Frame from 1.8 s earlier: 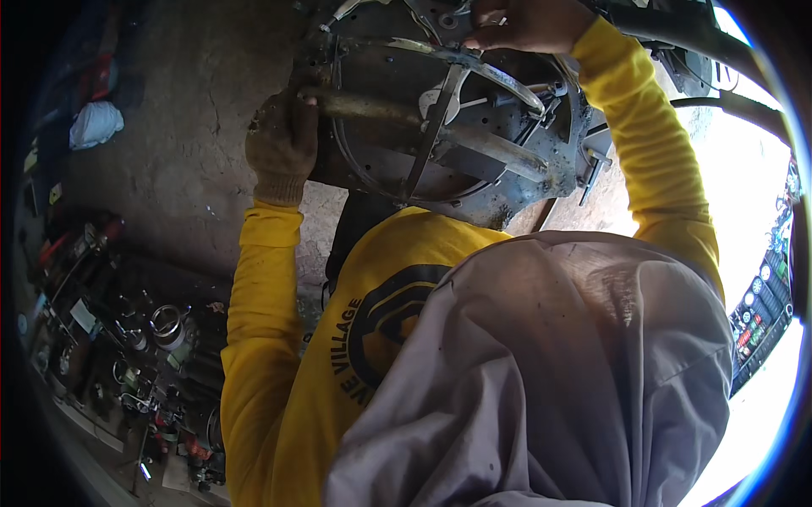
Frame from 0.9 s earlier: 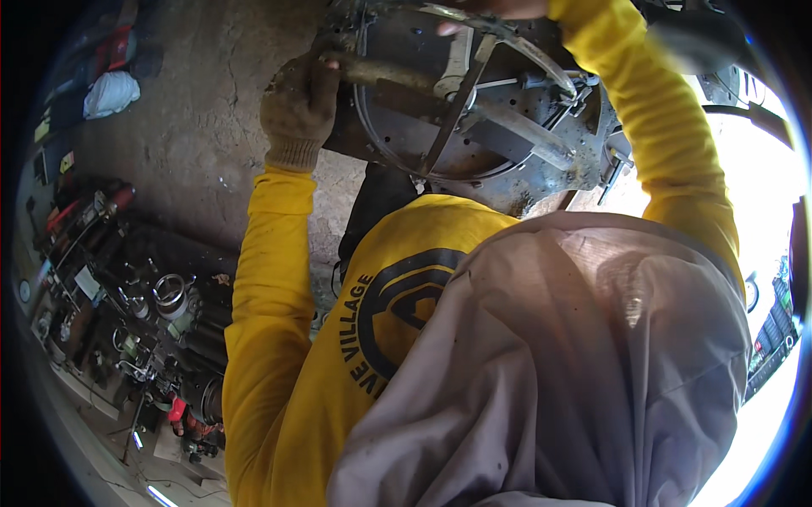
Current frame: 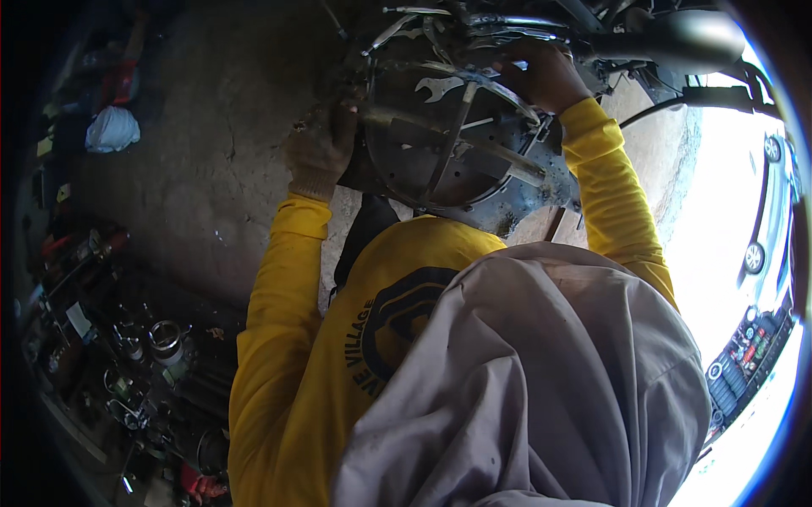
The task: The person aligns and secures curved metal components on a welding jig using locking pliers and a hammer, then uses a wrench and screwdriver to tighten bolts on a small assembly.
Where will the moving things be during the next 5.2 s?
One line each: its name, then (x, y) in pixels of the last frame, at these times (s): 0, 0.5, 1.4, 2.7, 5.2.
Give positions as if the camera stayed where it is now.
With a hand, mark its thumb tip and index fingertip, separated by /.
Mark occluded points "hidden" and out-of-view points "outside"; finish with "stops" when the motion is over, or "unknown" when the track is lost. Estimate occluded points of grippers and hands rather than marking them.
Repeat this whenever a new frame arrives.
loose knitted work glove: hidden hidden (541, 213) (305, 123) (367, 17)
left hand: (350, 112)/(342, 102) (278, 105)/(286, 89) (530, 161)/(540, 131) (328, 149)/(304, 137) (342, 74)/(336, 26)
right hand: (496, 67)/(499, 52) (565, 185)/(578, 170) (561, 193)/(569, 166) (542, 73)/(546, 63) (567, 215)/(560, 161)

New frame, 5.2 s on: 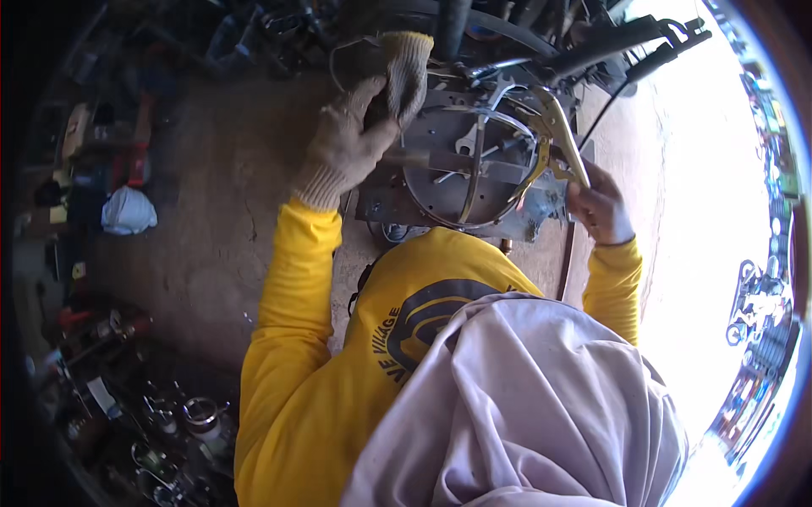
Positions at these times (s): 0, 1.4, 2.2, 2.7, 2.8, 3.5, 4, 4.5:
brass-tinted locking pliers: (558, 137) (535, 249) (536, 247) (532, 249) (532, 249) (532, 244) (534, 242) (545, 262)
left hand: (393, 118)/(381, 83) (553, 246)/(550, 247) (540, 243)/(547, 251) (533, 239)/(540, 252) (534, 237)/(540, 251) (535, 230)/(543, 246) stops
right hand: (577, 186)/(559, 155) (550, 293)/(538, 264) (555, 280)/(544, 261) (548, 280)/(539, 266) (549, 279)/(538, 268) (541, 274)/(536, 284) (542, 270)/(549, 280) (577, 281)/(553, 281)

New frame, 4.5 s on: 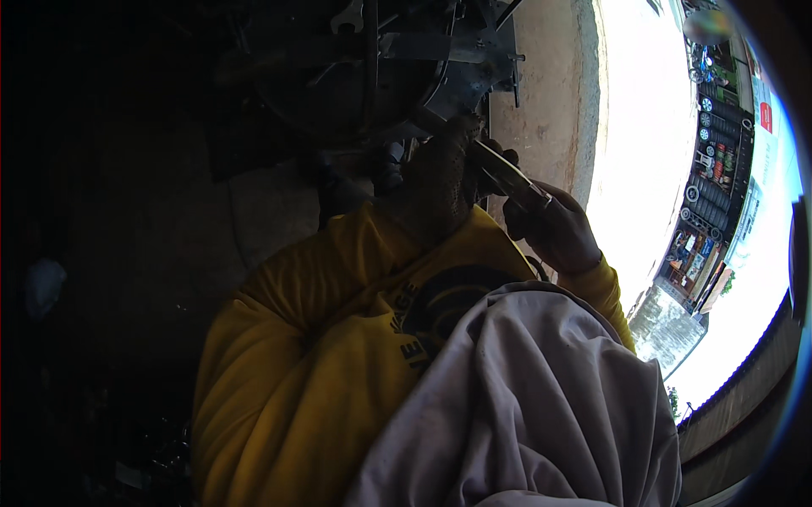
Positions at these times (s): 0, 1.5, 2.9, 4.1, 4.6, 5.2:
brass-tinted locking pliers: (495, 165) (493, 170) (474, 147) (479, 156) stops
left hand: (471, 120)/(485, 137) (486, 156)/(487, 154) (469, 130)/(482, 143) (363, 160)/(369, 131) outside outside
right hand: (545, 188)/(509, 188) (540, 191)/(521, 167) (489, 200)/(490, 202) (527, 169)/(519, 158) (480, 236)/(482, 232) (459, 245)/(456, 245)

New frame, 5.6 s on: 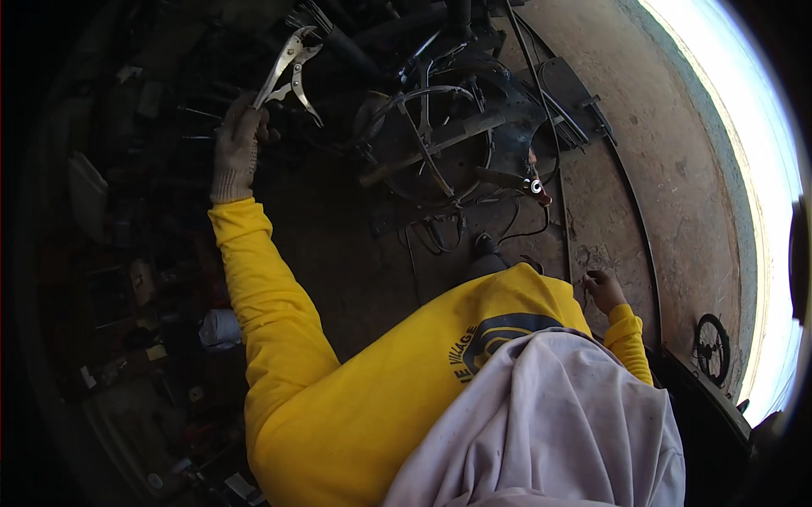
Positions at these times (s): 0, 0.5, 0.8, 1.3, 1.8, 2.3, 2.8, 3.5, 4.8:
silver locking pliers: (287, 76) (514, 206) (469, 220) (442, 249) (430, 242) (436, 247) (429, 243) (424, 242) (418, 239)
left hand: (257, 105)/(263, 95) (479, 264)/(485, 228) (434, 293)/(446, 238) (424, 237)/(432, 232) (419, 261)/(433, 225) (423, 229)/(436, 245) (419, 261)/(439, 236) (421, 260)/(438, 241) (431, 242)/(449, 233)
right hand: (584, 278)/(588, 275) (508, 301)/(545, 223) (433, 289)/(503, 228) (450, 253)/(431, 247) (432, 261)/(411, 256) (429, 269)/(419, 263) (414, 268)/(418, 259) (394, 266)/(405, 266) (389, 267)/(406, 289)

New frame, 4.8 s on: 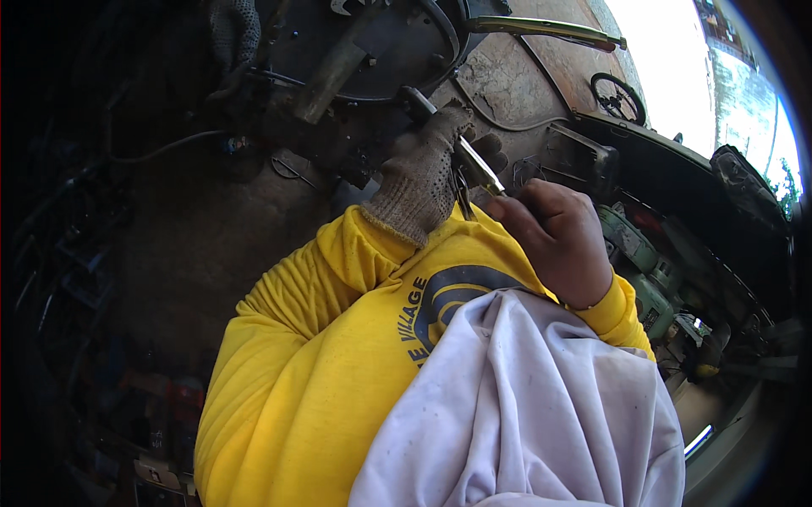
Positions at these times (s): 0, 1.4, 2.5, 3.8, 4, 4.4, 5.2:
silver locking pliers: (458, 144) (451, 139) (457, 148) (456, 152) (455, 151) (471, 149) (475, 144)
left hand: (476, 139)/(459, 116) (475, 171)/(458, 123) (474, 162)/(465, 119) (466, 160)/(456, 124) (469, 165)/(464, 126) (489, 166)/(482, 126) (479, 162)/(481, 119)
right hand: (494, 208)/(508, 216) (473, 225)/(456, 219) (499, 176)/(488, 194) (501, 200)/(471, 209) (476, 221)/(459, 212) (514, 189)/(527, 152) (558, 160)/(500, 154)

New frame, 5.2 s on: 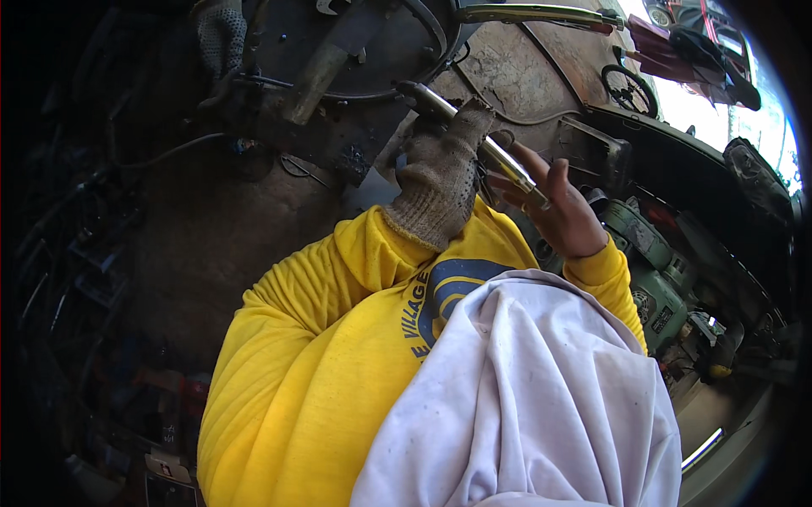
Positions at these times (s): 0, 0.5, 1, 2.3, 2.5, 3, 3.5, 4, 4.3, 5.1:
silver locking pliers: (475, 139) (463, 140) (456, 140) (460, 142) (467, 143) (465, 135) (474, 129) (476, 137) (474, 141) (465, 137)
left hand: (480, 158)/(480, 113) (484, 155)/(469, 120) (465, 162)/(452, 118) (471, 156)/(454, 106) (478, 150)/(464, 109) (483, 146)/(467, 107) (484, 154)/(478, 100) (475, 154)/(480, 111) (487, 141)/(484, 119) (479, 166)/(463, 116)
right hand: (561, 155)/(503, 149) (491, 177)/(472, 179) (475, 177)/(457, 202) (491, 160)/(460, 176) (520, 167)/(476, 183) (495, 216)/(467, 195) (546, 197)/(563, 172) (577, 162)/(525, 153) (514, 167)/(482, 145) (490, 181)/(462, 176)

